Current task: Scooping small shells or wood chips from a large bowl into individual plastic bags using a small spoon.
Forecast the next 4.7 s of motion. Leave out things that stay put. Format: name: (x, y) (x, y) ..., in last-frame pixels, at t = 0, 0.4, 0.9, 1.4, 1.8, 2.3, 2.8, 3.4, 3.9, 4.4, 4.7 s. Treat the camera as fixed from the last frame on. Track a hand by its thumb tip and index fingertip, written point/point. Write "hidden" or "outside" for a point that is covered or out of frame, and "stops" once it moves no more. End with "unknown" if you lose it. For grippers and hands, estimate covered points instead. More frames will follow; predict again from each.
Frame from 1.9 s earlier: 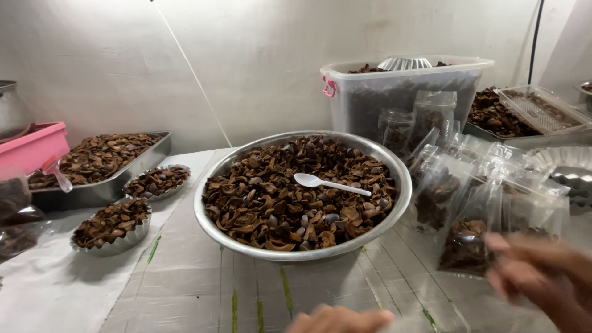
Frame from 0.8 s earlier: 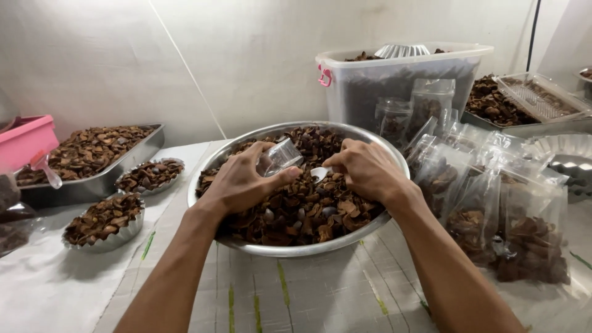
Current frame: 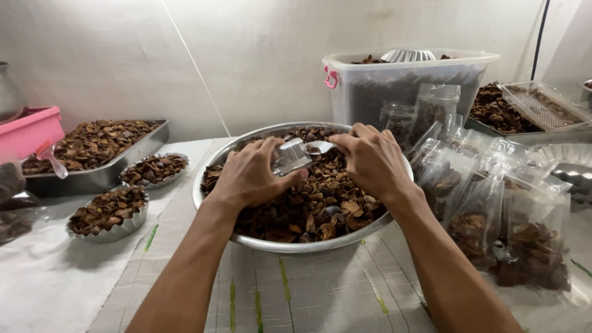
white plastic spoon: (333, 145) (344, 152) (330, 167) (335, 153) (326, 147) (337, 154) (326, 166) (331, 156) (334, 154) stops
small clear plastic bag: (290, 157) (289, 155) (289, 152) (282, 150) (287, 159) (271, 139) (273, 139) (274, 137) (288, 157) stops
left hand: (302, 175)/(281, 147) (304, 172)/(283, 146) (305, 166)/(282, 144) (299, 165)/(279, 141) (298, 177)/(279, 152) (295, 143)/(277, 131) (298, 144)/(279, 130) (296, 150)/(272, 125) (302, 176)/(281, 152) (301, 175)/(278, 152) (300, 176)/(276, 152)
right hand: (339, 146)/(334, 148) (351, 149)/(347, 159) (333, 166)/(329, 173) (337, 152)/(333, 154) (329, 150)/(325, 150) (340, 154)/(341, 159) (327, 164)/(323, 170) (332, 156)/(327, 157) (336, 154)/(332, 158) stops

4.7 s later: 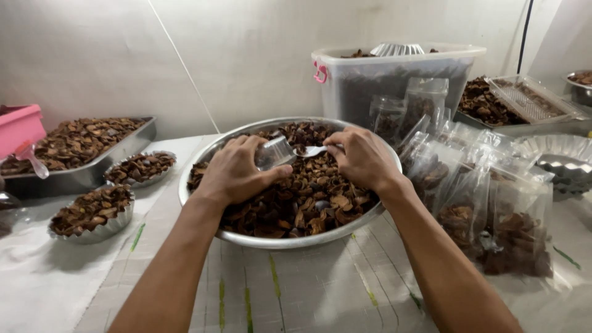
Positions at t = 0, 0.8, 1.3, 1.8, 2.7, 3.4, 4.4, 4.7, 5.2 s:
white plastic spoon: (327, 148) (314, 143) (325, 139) (313, 163) (306, 145) (326, 163) (328, 149) (324, 141) (324, 131)
small clear plastic bag: (274, 154) (274, 157) (260, 135) (267, 138) (275, 153) (273, 146) (276, 148) (276, 151) (275, 144)
left hand: (289, 173)/(265, 149) (292, 173)/(266, 149) (283, 143)/(264, 135) (287, 149)/(264, 126) (290, 170)/(267, 142) (289, 161)/(266, 134) (291, 166)/(269, 134) (291, 169)/(268, 137) (290, 158)/(267, 130)
right hand: (327, 148)/(325, 150) (319, 145)/(313, 141) (329, 138)/(325, 135) (318, 162)/(316, 164) (312, 146)/(308, 144) (329, 161)/(328, 170) (332, 148)/(332, 155) (329, 140)/(326, 143) (329, 136)/(329, 134)

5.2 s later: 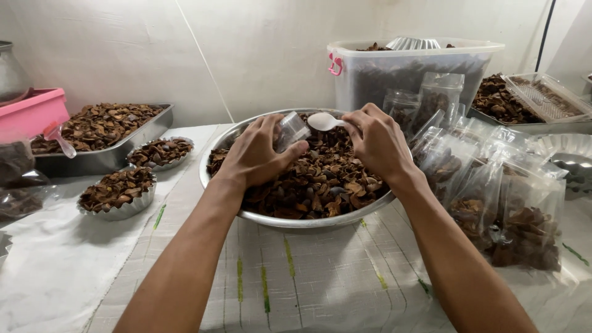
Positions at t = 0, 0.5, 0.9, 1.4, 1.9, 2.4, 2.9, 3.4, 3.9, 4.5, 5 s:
white plastic spoon: (339, 122) (340, 151) (337, 155) (339, 151) (337, 134) (337, 127) (347, 141) (342, 163) (337, 157) (341, 152) (332, 152)
small clear plastic bag: (290, 132) (280, 119) (286, 126) (289, 132) stops
left hand: (305, 146)/(283, 119) (301, 133)/(274, 101) (302, 140)/(279, 110) (305, 149)/(283, 114) (303, 154)/(285, 120) stops
right hand: (343, 127)/(343, 124) (343, 152)/(346, 157) (342, 154)/(345, 160) (340, 150)/(342, 157) (343, 133)/(342, 137) (343, 131)/(340, 133) (349, 142)/(351, 145) (344, 156)/(345, 164) (343, 159)/(347, 169) (355, 152)/(355, 161) (337, 154)/(337, 162)

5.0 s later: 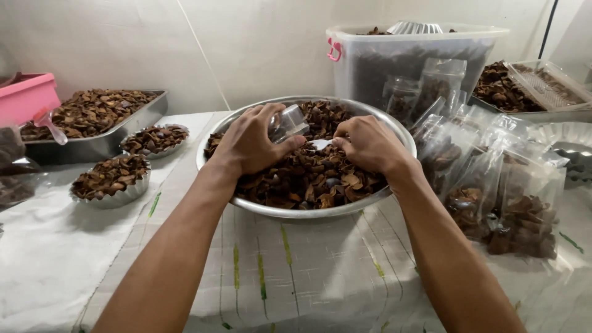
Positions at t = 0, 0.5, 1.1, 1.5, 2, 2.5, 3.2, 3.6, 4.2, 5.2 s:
white plastic spoon: (331, 142) (338, 131) (328, 113) (334, 119) (341, 138) (330, 138) (333, 135) (330, 139) (333, 132) (329, 117)
small clear plastic bag: (288, 124) (289, 129) (288, 127) (279, 111) (274, 105) (279, 106) (279, 110) (282, 111) (287, 120) (290, 126)
left hand: (302, 142)/(285, 111) (303, 146)/(286, 117) (303, 145)/(287, 116) (299, 122)/(284, 99) (298, 116)/(276, 88) (302, 117)/(273, 85) (296, 120)/(274, 89) (297, 123)/(276, 92) (302, 138)/(282, 100) (301, 144)/(285, 108)
right hand: (337, 143)/(337, 152) (341, 131)/(341, 139) (333, 117)/(335, 119) (343, 126)/(343, 122) (350, 139)/(344, 139) (337, 141)/(335, 145) (336, 139)/(334, 142) (334, 139)/(334, 144) (340, 133)/(335, 137) (342, 119)/(329, 115)

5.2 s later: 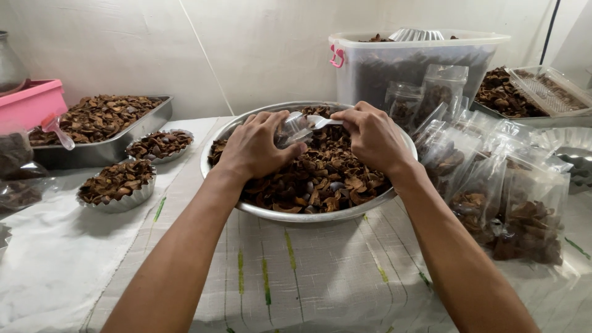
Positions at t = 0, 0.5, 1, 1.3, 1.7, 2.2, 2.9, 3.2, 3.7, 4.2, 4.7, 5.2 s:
white plastic spoon: (331, 121) (336, 112) (331, 143) (332, 138) (338, 121) (319, 122) (338, 143) (337, 144) (341, 139) (338, 151) (340, 139) (346, 114)
small clear plastic bag: (292, 130) (291, 125) (287, 118) (289, 119) (293, 129) (292, 132) (274, 110) (275, 111) (273, 111) (280, 116) (283, 113) (293, 129)
left hand: (304, 148)/(287, 112) (305, 140)/(287, 107) (302, 130)/(281, 101) (305, 133)/(284, 100) (305, 149)/(290, 112) (303, 147)/(289, 112) (299, 122)/(270, 85) (299, 119)/(268, 80) (296, 120)/(269, 84) (299, 125)/(276, 88) (304, 130)/(280, 90) (306, 149)/(290, 109)
right hand: (344, 123)/(332, 119) (349, 120)/(339, 114) (336, 144)/(337, 152) (338, 137)/(336, 143) (348, 123)/(343, 125) (336, 123)/(326, 121) (347, 143)/(341, 146) (343, 144)/(341, 146) (345, 138)/(344, 141) (340, 147)/(339, 151) (344, 139)/(345, 141) (351, 118)/(352, 120)

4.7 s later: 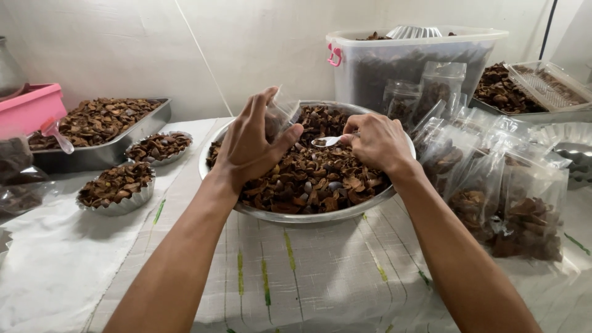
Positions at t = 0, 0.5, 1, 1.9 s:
white plastic spoon: (339, 139) (345, 114) (332, 114) (329, 142)
small clear plastic bag: (281, 114) (291, 129) (292, 130) (279, 116)
left hand: (302, 130)/(278, 91) (305, 150)/(288, 110) (304, 147)/(289, 108) (302, 125)/(277, 95)
right hand: (343, 138)/(344, 141) (349, 117)/(351, 119) (337, 120)/(337, 117) (332, 140)/(329, 143)

